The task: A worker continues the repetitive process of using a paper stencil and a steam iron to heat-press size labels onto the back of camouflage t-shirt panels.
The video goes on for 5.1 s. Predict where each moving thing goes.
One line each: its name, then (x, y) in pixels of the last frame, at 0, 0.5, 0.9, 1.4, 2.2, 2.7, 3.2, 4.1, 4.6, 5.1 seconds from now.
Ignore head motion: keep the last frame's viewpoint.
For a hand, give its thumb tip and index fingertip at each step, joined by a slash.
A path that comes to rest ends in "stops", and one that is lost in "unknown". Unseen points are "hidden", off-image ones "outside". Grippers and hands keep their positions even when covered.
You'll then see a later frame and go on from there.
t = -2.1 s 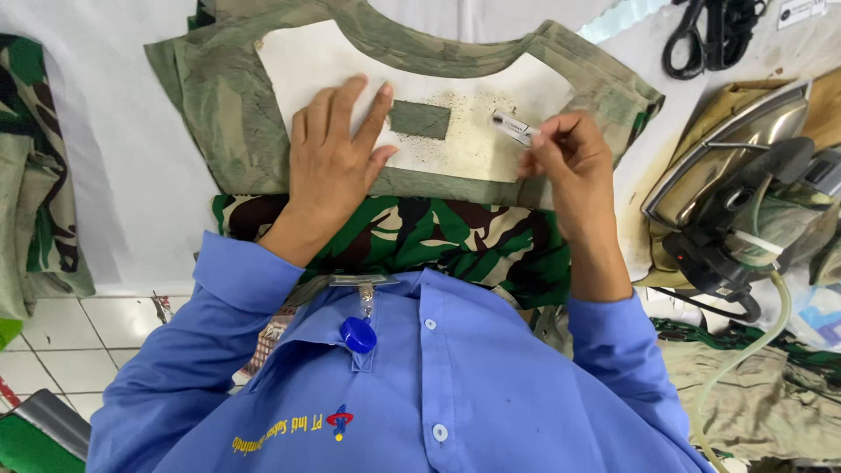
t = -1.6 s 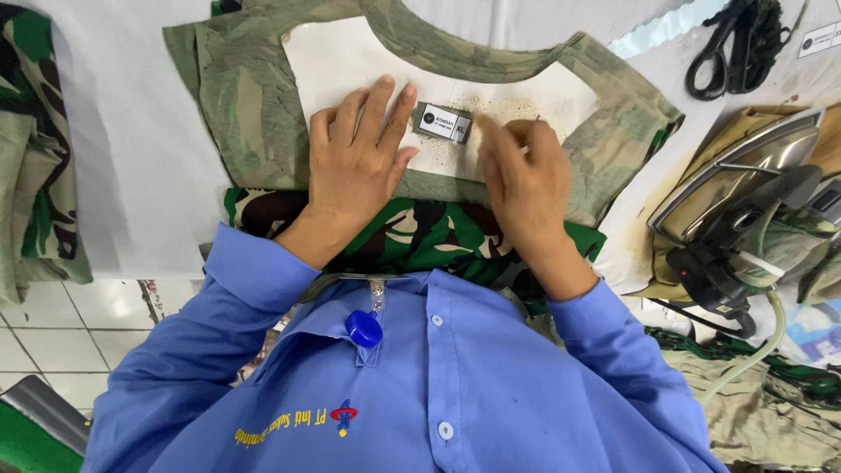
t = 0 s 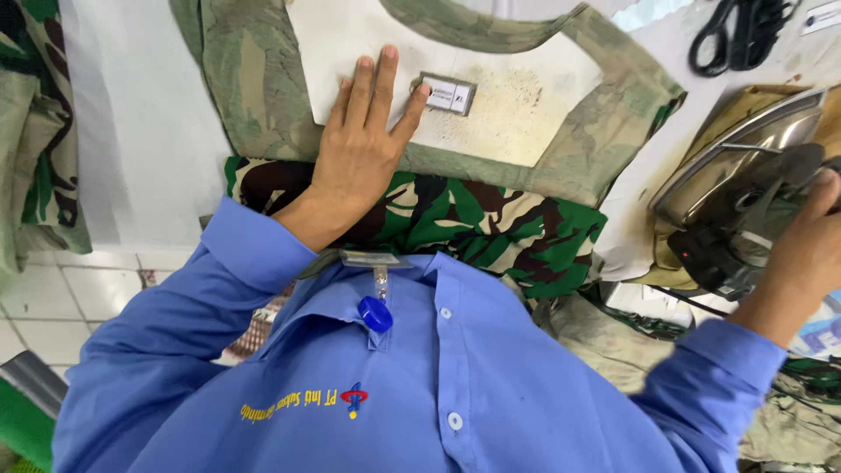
white paper stencil: (444, 76) (444, 76) (444, 76) (444, 76) (444, 76) (444, 76) (444, 76) (444, 76) (339, 12) outside
steam iron: hidden (631, 161) (532, 126) (630, 185) (763, 199) stops
camouflage t-shirt panel: (434, 217) (434, 217) (434, 217) (434, 217) (430, 214) (443, 145) (465, 130) (444, 107) (435, 98) (446, 151)
left hand: (392, 111)/(429, 86) (386, 117)/(429, 87) (408, 126)/(418, 83) (319, 31)/outside (319, 228)/(310, 224) (358, 114)/(323, 80) (359, 18)/outside (294, 28)/outside (357, 81)/outside outside

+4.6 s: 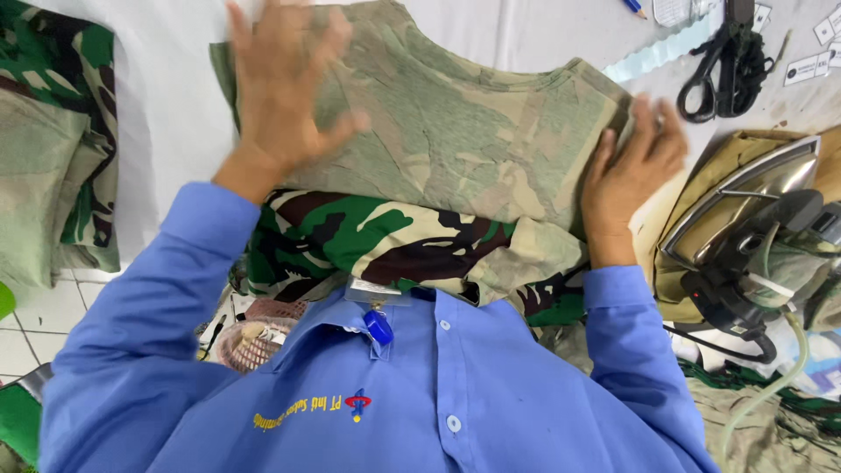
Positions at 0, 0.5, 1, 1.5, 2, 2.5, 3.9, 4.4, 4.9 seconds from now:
white paper stencil: (288, 34) (249, 9) (464, 126) (463, 116) stops
white XL size label: hidden hidden hidden hidden hidden hidden (534, 143) (494, 143) (465, 132)
camouflage t-shirt panel: (440, 142) (452, 190) stops
left hand: (370, 129)/(349, 27) outside (363, 101)/(340, 71) (427, 164)/(433, 99) (430, 170)/(430, 99) (433, 165)/(429, 101) (432, 166)/(436, 104) (428, 164)/(436, 113) (409, 155)/(446, 123)
right hand: (611, 132)/(646, 102) (606, 154)/(620, 129) (572, 126)/(595, 162) (590, 82)/(608, 60) outside outside/(532, 19) (545, 156)/(547, 146) (498, 156)/(508, 148) (769, 211)/(799, 190)

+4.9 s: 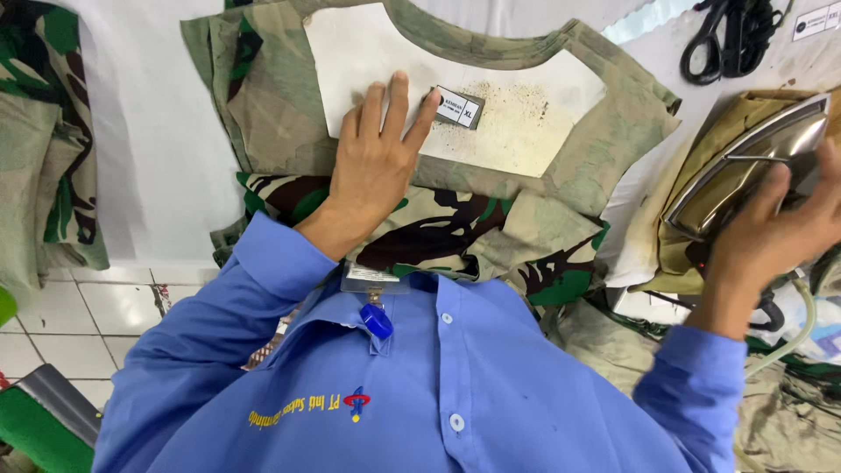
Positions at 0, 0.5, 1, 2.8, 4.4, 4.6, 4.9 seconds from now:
steam iron: (760, 191) (752, 200) (648, 189) (758, 211) stops
camouflage t-shirt panel: (434, 230) (434, 230) (434, 230) (532, 202) (448, 176) (436, 196) (432, 178)
left hand: (398, 135)/(436, 99) (381, 143)/(433, 107) (384, 147)/(433, 110) (427, 260)/(391, 229) unknown
right hand: (776, 177)/(809, 153) (838, 205)/(823, 201) (710, 179)/(708, 156) (678, 181)/(673, 190) (560, 323)/(544, 316) (544, 279)/(544, 268) (592, 192)/(589, 194)

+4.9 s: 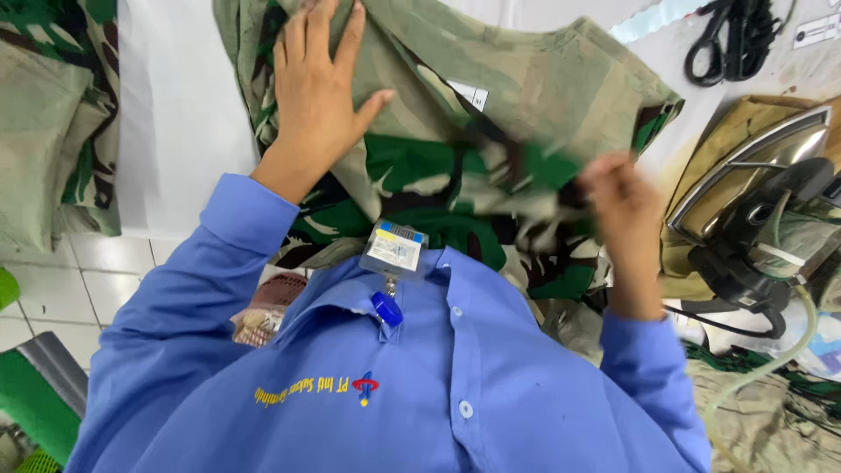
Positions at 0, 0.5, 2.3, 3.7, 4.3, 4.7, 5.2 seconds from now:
white paper stencil: hidden hidden outside (455, 73) stops
white XL size label: hidden outside outside outside (544, 101) (544, 105) (459, 94)
camouflage t-shirt panel: (440, 145) (468, 84) (451, 115) stops
left hand: (389, 87)/(359, 15) (430, 188)/(433, 135) outside (431, 120)/(425, 58) (437, 113)/(431, 54) (438, 116)/(429, 55) (422, 129)/(435, 71)
right hand: (595, 177)/(592, 179) (651, 82)/(666, 44) (607, 123)/(621, 99) outside (559, 107)/(559, 111) (558, 109)/(558, 115) (489, 103)/(525, 78)

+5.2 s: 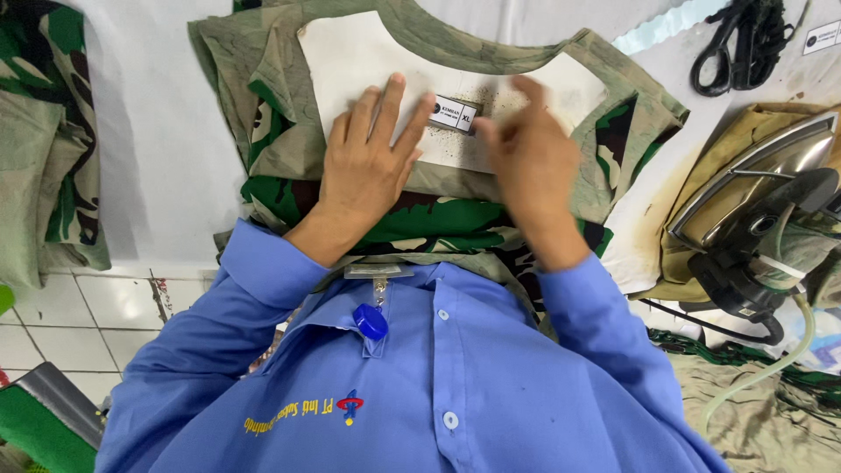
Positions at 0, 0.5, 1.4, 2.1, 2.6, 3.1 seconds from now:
white paper stencil: (452, 96) (452, 96) (452, 96) (452, 107) outside hidden
steam iron: (760, 213) (755, 210) (514, 155) (685, 217) (790, 255) (790, 255)
camouflage t-shirt panel: (434, 227) (434, 227) (434, 227) (434, 227) (449, 234) (466, 203)
left hand: (415, 153)/(427, 102) (389, 143)/(430, 113) (402, 148)/(401, 101) (305, 65)/(295, 49) (350, 253)/(346, 230) (337, 145)/(336, 133)
right hand: (484, 127)/(520, 101) (827, 213)/(811, 217) (494, 200)/(531, 160) unknown

